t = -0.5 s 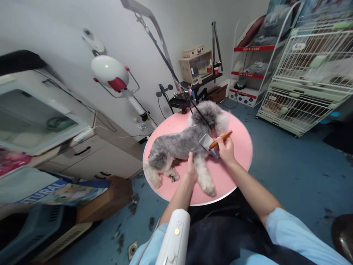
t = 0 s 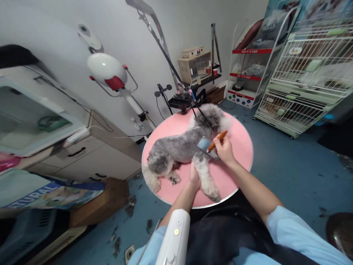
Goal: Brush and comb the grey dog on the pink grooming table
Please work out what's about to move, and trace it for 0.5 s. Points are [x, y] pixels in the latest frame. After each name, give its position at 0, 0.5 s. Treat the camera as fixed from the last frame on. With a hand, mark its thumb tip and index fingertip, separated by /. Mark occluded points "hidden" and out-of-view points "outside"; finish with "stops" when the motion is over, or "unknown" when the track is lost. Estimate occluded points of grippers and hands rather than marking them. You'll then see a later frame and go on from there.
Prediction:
orange-handled slicker brush: [211, 144] [195, 152]
grey and white dog: [185, 146] [189, 140]
left hand: [199, 156]/[206, 156] [169, 165]/[157, 160]
right hand: [209, 144]/[212, 144] [195, 148]/[198, 149]

